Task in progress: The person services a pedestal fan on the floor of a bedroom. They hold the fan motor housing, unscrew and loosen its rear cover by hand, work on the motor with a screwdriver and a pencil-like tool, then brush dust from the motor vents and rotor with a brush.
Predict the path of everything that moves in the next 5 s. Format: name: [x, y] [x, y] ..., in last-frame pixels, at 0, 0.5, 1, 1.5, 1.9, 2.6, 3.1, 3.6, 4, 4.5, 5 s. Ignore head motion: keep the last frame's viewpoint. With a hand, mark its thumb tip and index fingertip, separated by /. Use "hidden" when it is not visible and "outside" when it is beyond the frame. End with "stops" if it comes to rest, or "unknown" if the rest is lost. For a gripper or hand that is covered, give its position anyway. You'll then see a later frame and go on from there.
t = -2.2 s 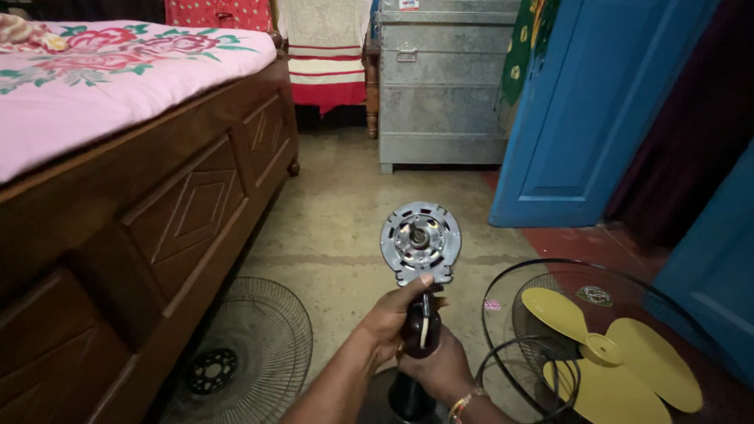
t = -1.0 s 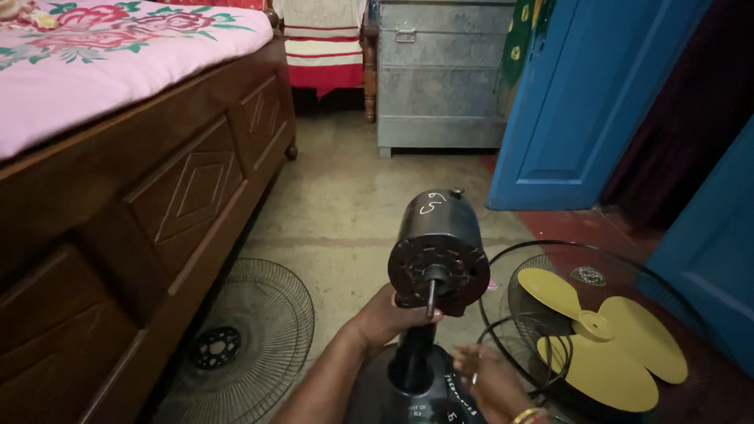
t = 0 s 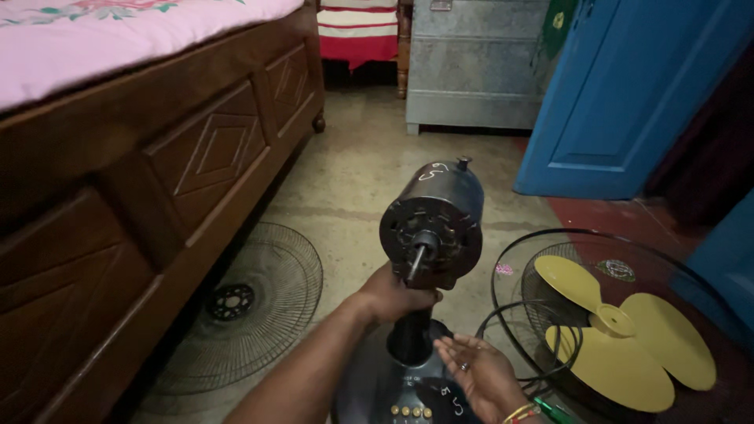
silver bolt: [464, 366] [441, 375] [422, 392] hidden hidden hidden [461, 345] hidden hidden hidden hidden
right hand: [463, 347]/[456, 338] [423, 377]/[420, 363] [405, 393]/[401, 383] [392, 377]/[391, 380] [393, 386]/[390, 393] [403, 384]/[399, 381] [439, 331]/[447, 349] [446, 281]/[444, 272] [452, 279]/[451, 268] [461, 279]/[460, 262] [460, 274]/[459, 265]

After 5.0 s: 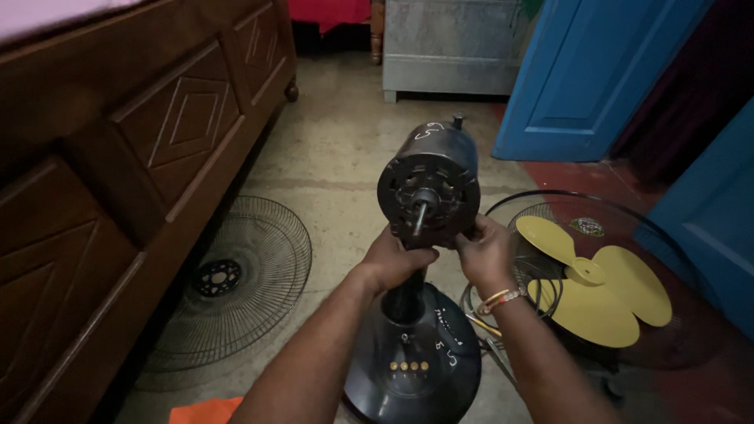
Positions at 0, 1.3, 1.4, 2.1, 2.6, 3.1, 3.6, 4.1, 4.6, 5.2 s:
black fan body with motor and stand: [424, 219] [424, 219] [426, 218] [430, 212] [424, 210] [428, 198] [440, 209] [441, 202] [420, 187] [404, 165]
silver bolt: hidden hidden hidden hidden hidden [431, 242] [443, 253] [438, 244] [434, 235] [437, 235]
left hand: [434, 257]/[435, 241] [433, 254]/[437, 229] [431, 257]/[438, 233] [442, 267]/[445, 236] [431, 256]/[432, 227] [422, 246]/[433, 217] [435, 260]/[443, 237] [433, 249]/[440, 219] [409, 222]/[426, 204] [396, 203]/[422, 191]
right hand: [454, 234]/[452, 226] [452, 243]/[450, 236] [452, 245]/[451, 241] [451, 242]/[445, 238] [451, 240]/[443, 239] [436, 249]/[436, 248] [445, 256]/[446, 255] [475, 257]/[460, 246] [399, 268]/[418, 241] [397, 259]/[418, 242]

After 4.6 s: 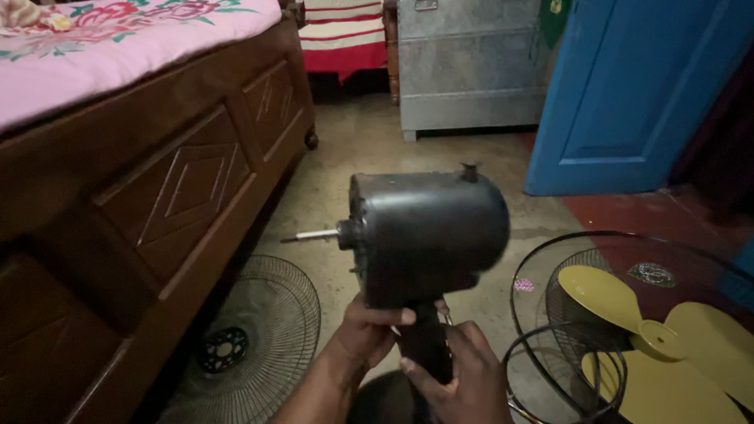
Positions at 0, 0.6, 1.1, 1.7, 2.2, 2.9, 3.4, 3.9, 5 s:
black fan body with motor and stand: [424, 261] [401, 240] [403, 240] [389, 250] [397, 257] [398, 267] [387, 265] [427, 258] [441, 289]
silver bolt: [448, 318] [450, 323] [450, 328] [447, 329] [452, 323] [457, 327] [460, 330] hidden [474, 330]
left hand: [407, 315]/[431, 286] [388, 294]/[424, 272] [396, 294]/[429, 285] [397, 307]/[427, 290] [408, 306]/[437, 291] [422, 339]/[450, 306] [404, 335]/[435, 305] [438, 319]/[439, 278] [455, 349]/[453, 316]
right hand: [405, 364]/[429, 325] [397, 358]/[426, 332] [401, 365]/[435, 352] [398, 374]/[431, 335] [401, 370]/[441, 329] [408, 383]/[444, 332] [408, 380]/[445, 327] [403, 340]/[427, 301] [485, 339]/[478, 333]

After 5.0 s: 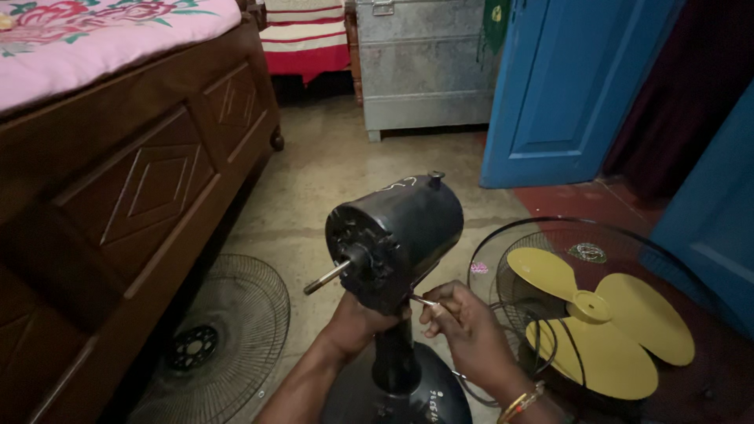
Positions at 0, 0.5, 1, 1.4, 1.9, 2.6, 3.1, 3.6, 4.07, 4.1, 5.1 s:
left hand: [406, 317]/[405, 290] [407, 318]/[409, 293] [405, 317]/[407, 296] [401, 321]/[406, 299] [404, 319]/[405, 291] [415, 294]/[396, 274] [344, 299]/[343, 281] [270, 408]/[270, 389] [286, 395]/[282, 396] [291, 393]/[288, 393] [365, 298]/[365, 289]
right hand: [433, 308]/[427, 304] [423, 304]/[420, 305] [420, 310]/[417, 310] [416, 306]/[413, 308] [415, 306]/[420, 306] [385, 324]/[403, 290] [366, 311]/[403, 290] [363, 313]/[394, 290] [369, 311]/[398, 292] [370, 312]/[399, 293] [366, 313]/[394, 285]

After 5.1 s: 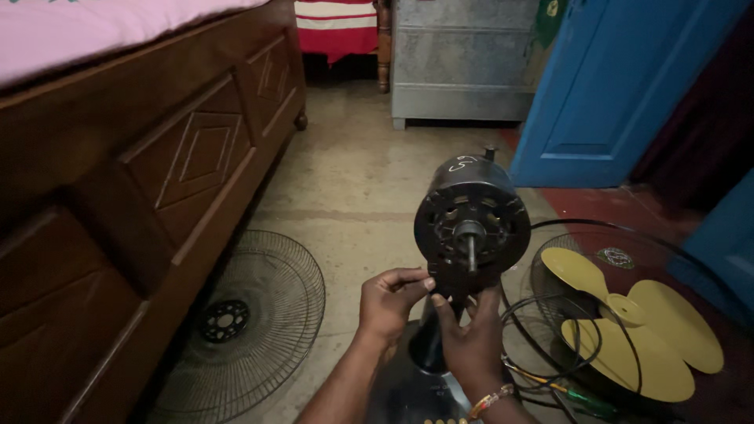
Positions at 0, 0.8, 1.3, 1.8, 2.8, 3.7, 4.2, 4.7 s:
yellow screwdriver with green handle: [561, 389] [561, 389] [561, 389] [560, 385] [589, 406] [624, 349] [582, 293] [567, 300]
left hand: [430, 284]/[428, 274] [462, 305]/[435, 277] [479, 296]/[435, 286] [482, 295]/[439, 280] [480, 302]/[436, 289] [484, 302]/[438, 291] stops
right hand: [436, 298]/[465, 273] [455, 304]/[464, 281] [489, 348]/[494, 308] [574, 395]/[582, 389] [606, 400]/[608, 399] [642, 359]/[643, 360] [596, 303]/[595, 296] [592, 309]/[588, 301]

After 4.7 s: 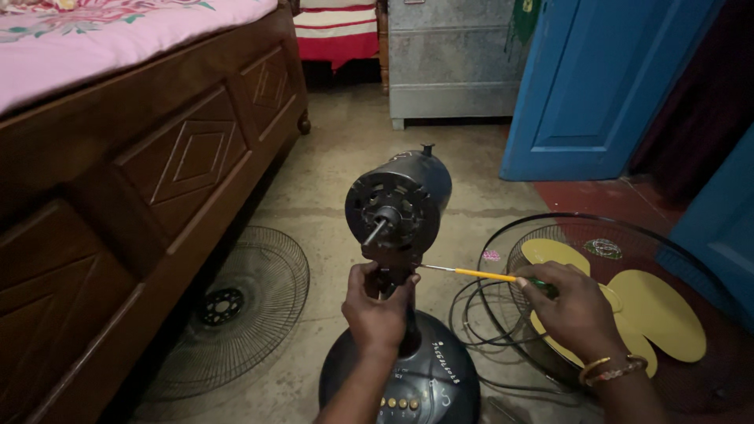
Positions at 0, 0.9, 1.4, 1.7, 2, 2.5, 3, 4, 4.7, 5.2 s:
black fan body with motor and stand: [396, 240] [397, 242] [397, 243] [399, 241] [399, 240] [398, 238] [400, 239] [409, 244] [417, 241] [422, 241]
yellow screwdriver with green handle: [497, 277] [494, 278] [498, 253] [462, 245] [458, 246] [453, 244] [449, 256] [291, 287] [299, 292] [306, 292]
left hand: [414, 276]/[383, 267] [414, 276]/[386, 264] [397, 285]/[380, 260] [377, 274]/[379, 264] [375, 269]/[379, 270] [379, 272]/[379, 265] [379, 272]/[379, 266] [332, 277]/[330, 286] [339, 280]/[341, 286] [339, 285]/[342, 292]
right hand: [517, 283]/[518, 277] [514, 282]/[517, 276] [476, 274]/[472, 289] [433, 282]/[426, 267] [431, 287]/[421, 270] [425, 283]/[416, 268] [456, 274]/[435, 277] [378, 279]/[403, 255] [386, 281]/[399, 271] [388, 282]/[402, 272]

